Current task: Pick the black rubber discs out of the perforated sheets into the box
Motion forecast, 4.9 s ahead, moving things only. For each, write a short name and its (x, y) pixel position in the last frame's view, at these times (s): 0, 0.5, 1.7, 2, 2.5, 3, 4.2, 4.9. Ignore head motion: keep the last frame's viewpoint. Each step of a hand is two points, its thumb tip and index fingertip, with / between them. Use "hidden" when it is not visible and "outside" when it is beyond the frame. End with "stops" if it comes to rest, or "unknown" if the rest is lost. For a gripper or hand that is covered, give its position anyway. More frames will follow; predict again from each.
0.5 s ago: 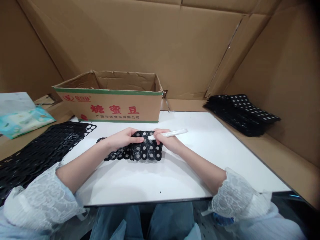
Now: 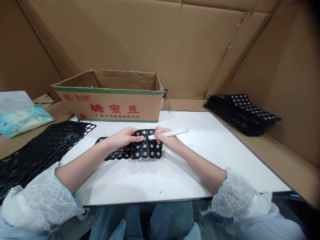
white utility knife: (169, 134) (162, 141) (166, 139) (166, 135) (161, 144) (167, 134) (167, 133) (168, 135)
right hand: (156, 135)/(159, 143) (152, 134)/(154, 141) (152, 136)/(159, 143) (153, 135)/(158, 143) (150, 137)/(153, 142) (154, 135)/(158, 143) stops

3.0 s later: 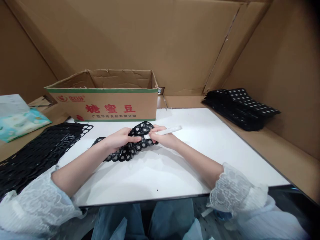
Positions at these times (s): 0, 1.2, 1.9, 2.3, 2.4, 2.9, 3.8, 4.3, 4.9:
black perforated rubber sheet: (125, 150) (123, 152) (123, 153) (123, 152) (123, 152) (130, 146) (124, 139) (121, 139) (119, 141)
white utility knife: (163, 132) (164, 130) (164, 133) (159, 137) (164, 133) (170, 127) (167, 131) (163, 135) (166, 132)
left hand: (143, 139)/(145, 138) (144, 143)/(146, 141) (142, 140)/(141, 144) (144, 141)/(143, 146) (144, 142)/(142, 145) (138, 139)/(136, 138) unknown
right hand: (151, 133)/(155, 141) (150, 134)/(154, 142) (150, 135)/(155, 143) (148, 135)/(153, 142) (150, 134)/(155, 142) (157, 125)/(159, 133) (156, 129)/(161, 137) (151, 133)/(158, 140) (152, 133)/(155, 140)

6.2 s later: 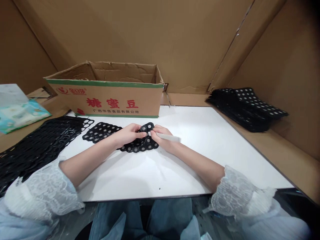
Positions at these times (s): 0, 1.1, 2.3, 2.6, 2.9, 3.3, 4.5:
white utility knife: (166, 137) (166, 133) (168, 132) (161, 141) (166, 130) (169, 129) (163, 139)

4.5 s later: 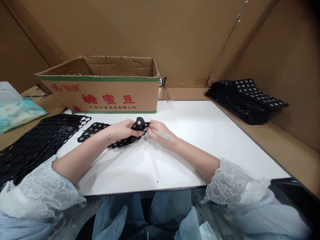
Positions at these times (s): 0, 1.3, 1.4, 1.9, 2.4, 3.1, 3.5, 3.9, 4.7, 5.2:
white utility knife: (161, 134) (169, 123) (169, 123) (169, 123) (160, 136) (163, 135) (162, 135) (162, 133) (166, 124) (161, 134)
left hand: (144, 134)/(141, 135) (145, 127)/(145, 128) (145, 126)/(147, 127) (145, 128)/(147, 130) (146, 130)/(142, 133) (143, 123)/(141, 126) (141, 123)/(142, 124) (141, 123)/(141, 124) (144, 132)/(141, 133) (146, 133)/(144, 132)
right hand: (147, 128)/(150, 135) (153, 120)/(152, 130) (153, 120)/(154, 129) (152, 121)/(153, 130) (148, 128)/(151, 135) (149, 126)/(154, 134) (150, 126)/(151, 134) (150, 126)/(153, 134) (151, 127)/(148, 132) (148, 128)/(148, 135)

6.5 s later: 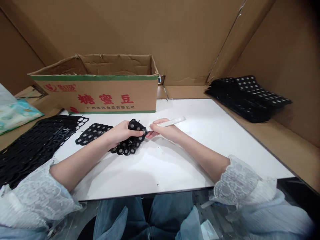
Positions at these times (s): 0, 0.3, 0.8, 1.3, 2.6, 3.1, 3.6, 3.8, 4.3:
white utility knife: (166, 123) (164, 135) (156, 137) (173, 121) (178, 114) stops
left hand: (146, 132)/(144, 134) (146, 131)/(143, 132) (146, 129)/(144, 130) (143, 122)/(139, 118) (150, 137)/(144, 126) (146, 133)/(149, 121) (139, 127)/(143, 124) (140, 125)/(143, 125) (148, 130)/(149, 129)
right hand: (150, 127)/(151, 134) (148, 129)/(152, 137) (148, 125)/(151, 131) (159, 113)/(162, 112) (145, 125)/(146, 132) (146, 123)/(148, 130) (146, 134)/(145, 134) (146, 135)/(146, 135) (145, 134)/(146, 137)

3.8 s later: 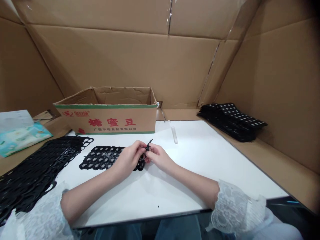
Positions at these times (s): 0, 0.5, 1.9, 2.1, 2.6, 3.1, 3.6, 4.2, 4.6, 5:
left hand: (141, 145)/(144, 145) (148, 150)/(150, 149) (129, 135)/(131, 140) (123, 131)/(126, 133) (141, 146)/(143, 147) (147, 151)/(146, 149) (145, 144)/(146, 151) (145, 153)/(145, 151) (130, 138)/(132, 140) (137, 139)/(138, 142)
right hand: (147, 154)/(147, 154) (146, 153)/(146, 156) (148, 152)/(151, 159) (149, 150)/(153, 159) (146, 149)/(147, 149) (149, 153)/(148, 151) (147, 154)/(149, 153) (147, 149)/(148, 156) (148, 149)/(151, 155) (149, 151)/(151, 146)

